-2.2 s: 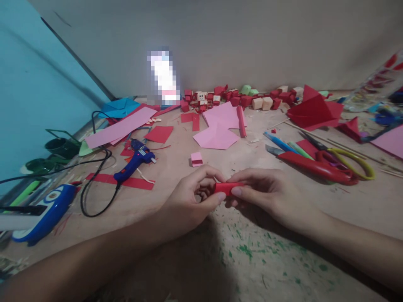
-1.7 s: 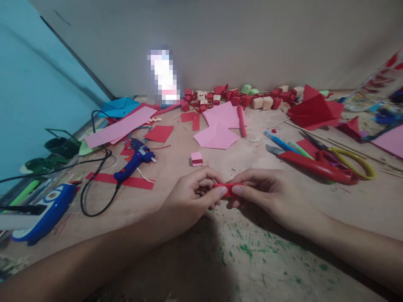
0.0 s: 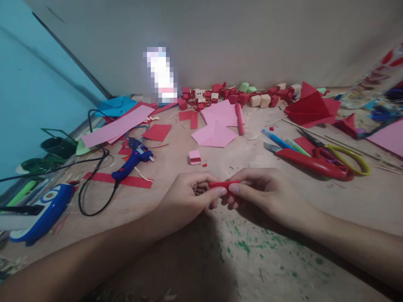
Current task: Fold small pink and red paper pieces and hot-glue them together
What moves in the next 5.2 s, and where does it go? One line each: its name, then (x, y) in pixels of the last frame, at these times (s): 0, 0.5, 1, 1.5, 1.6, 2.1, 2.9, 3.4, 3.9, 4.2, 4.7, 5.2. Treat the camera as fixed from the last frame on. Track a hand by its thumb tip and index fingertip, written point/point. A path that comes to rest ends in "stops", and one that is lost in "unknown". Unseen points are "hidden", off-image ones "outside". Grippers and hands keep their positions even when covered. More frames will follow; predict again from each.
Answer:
small folded red paper: (225, 186) (226, 188) (226, 185) (226, 187) (225, 187) (225, 190) (229, 185) (240, 201) (231, 237) (230, 216) (220, 189) (223, 186)
left hand: (227, 189)/(227, 194) (221, 182)/(223, 196) (216, 180)/(219, 183) (216, 182)/(217, 185) (217, 181)/(219, 187) (218, 181)/(217, 193) (229, 191)/(229, 189) (234, 204)/(229, 194) (248, 263)/(228, 234) (221, 222)/(242, 205) (217, 193)/(221, 169) (223, 192)/(219, 172)
right hand: (226, 185)/(226, 196) (229, 184)/(231, 194) (230, 183)/(233, 191) (229, 181)/(231, 194) (229, 181)/(231, 194) (228, 184)/(231, 197) (231, 181)/(230, 194) (229, 190)/(225, 193) (231, 183)/(226, 187) (232, 180)/(226, 182) (221, 197)/(220, 191) (225, 189)/(223, 193)

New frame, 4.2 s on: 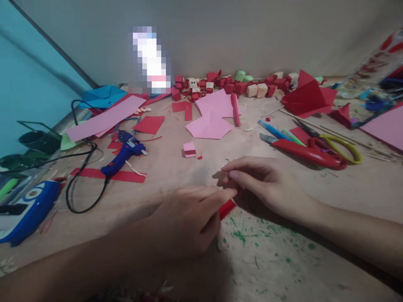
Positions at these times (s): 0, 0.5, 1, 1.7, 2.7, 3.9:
small folded red paper: (227, 208) (216, 181) (219, 178) (221, 178) (225, 180) (222, 185)
left hand: (217, 214)/(238, 196) (213, 185)/(217, 161) (219, 184)/(214, 164) (216, 176)/(212, 171) (219, 185)/(224, 177) (220, 179)/(221, 190)
right hand: (228, 171)/(222, 174) (217, 189)/(216, 183) (221, 181)/(219, 185) (227, 173)/(221, 175) (232, 177)/(223, 178) (223, 182)/(220, 193)

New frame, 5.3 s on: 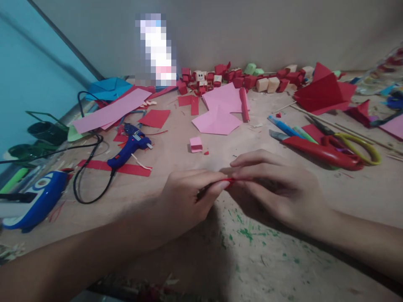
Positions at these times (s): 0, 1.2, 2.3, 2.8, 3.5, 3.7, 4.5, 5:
small folded red paper: (229, 180) (231, 183) (233, 180) (227, 173) (231, 174) (231, 175) (232, 173) (235, 180)
left hand: (225, 183)/(230, 185) (227, 187)/(227, 195) (231, 180)/(229, 187) (228, 175)/(224, 184) (232, 181)/(226, 186) (235, 184)/(227, 187) (227, 176)/(226, 173) (231, 180)/(230, 174)
right hand: (243, 181)/(233, 181) (236, 187)/(233, 192) (234, 178)/(239, 195) (230, 184)/(234, 199) (232, 179)/(235, 185) (232, 180)/(231, 179) (235, 177)/(233, 183) (233, 177)/(238, 189)

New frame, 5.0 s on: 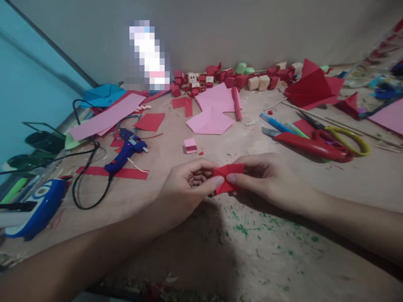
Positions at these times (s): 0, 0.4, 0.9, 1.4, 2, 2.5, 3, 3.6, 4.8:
small folded red paper: (227, 178) (231, 173) (230, 172) (220, 160) (221, 162) (226, 168) (227, 171) (226, 174) (224, 165)
left hand: (224, 178)/(223, 172) (225, 190)/(230, 183) (226, 181)/(227, 182) (217, 171)/(217, 170) (214, 169)/(210, 170) (222, 178)/(212, 160) (223, 179)/(225, 172) (222, 179)/(226, 177) (215, 169)/(212, 172)
right hand: (225, 175)/(231, 186) (227, 171)/(227, 179) (226, 175)/(228, 181) (228, 178)/(229, 167) (230, 172)/(236, 169) (224, 176)/(223, 176) (221, 184)/(219, 181) (220, 184)/(221, 185) (225, 176)/(227, 185)

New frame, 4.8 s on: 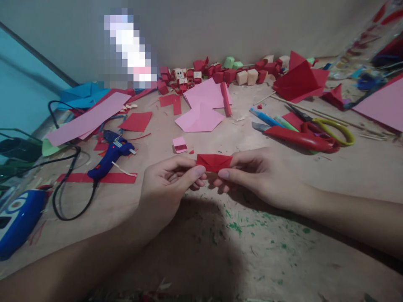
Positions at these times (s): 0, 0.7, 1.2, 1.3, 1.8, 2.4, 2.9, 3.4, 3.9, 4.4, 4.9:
small folded red paper: (213, 163) (216, 164) (215, 164) (215, 167) (213, 167) (215, 165) (216, 168) (218, 170) (215, 174) stops
left hand: (205, 167)/(202, 171) (208, 169)/(209, 175) (209, 169)/(209, 176) (213, 172)/(213, 179) (210, 175)/(208, 187) (212, 172)/(211, 180) (212, 174)/(212, 169) (215, 176)/(212, 164) (207, 168)/(210, 163) (206, 170)/(208, 162) (209, 167)/(209, 174)
right hand: (214, 174)/(218, 183) (214, 172)/(215, 187) (213, 173)/(217, 188) (213, 175)/(216, 189) (211, 176)/(218, 196) (213, 173)/(216, 186) (218, 160)/(217, 173) (218, 160)/(218, 173) (218, 167)/(207, 161) (215, 168)/(208, 168) (216, 167)/(210, 172)

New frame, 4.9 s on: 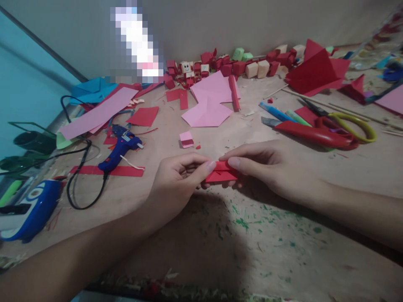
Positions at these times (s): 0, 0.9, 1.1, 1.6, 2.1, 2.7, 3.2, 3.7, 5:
left hand: (216, 162)/(217, 169) (216, 161)/(217, 169) (214, 159)/(217, 169) (219, 168)/(220, 169) (219, 167)/(220, 166) (214, 162)/(217, 166) (216, 164)/(218, 170) (215, 164)/(216, 168) (216, 165)/(217, 177)
right hand: (225, 162)/(218, 167) (224, 161)/(216, 164) (225, 160)/(219, 166) (224, 162)/(227, 178) (224, 165)/(226, 176) (230, 162)/(224, 166) (228, 164)/(220, 169) (224, 164)/(232, 181) (224, 169)/(231, 179)

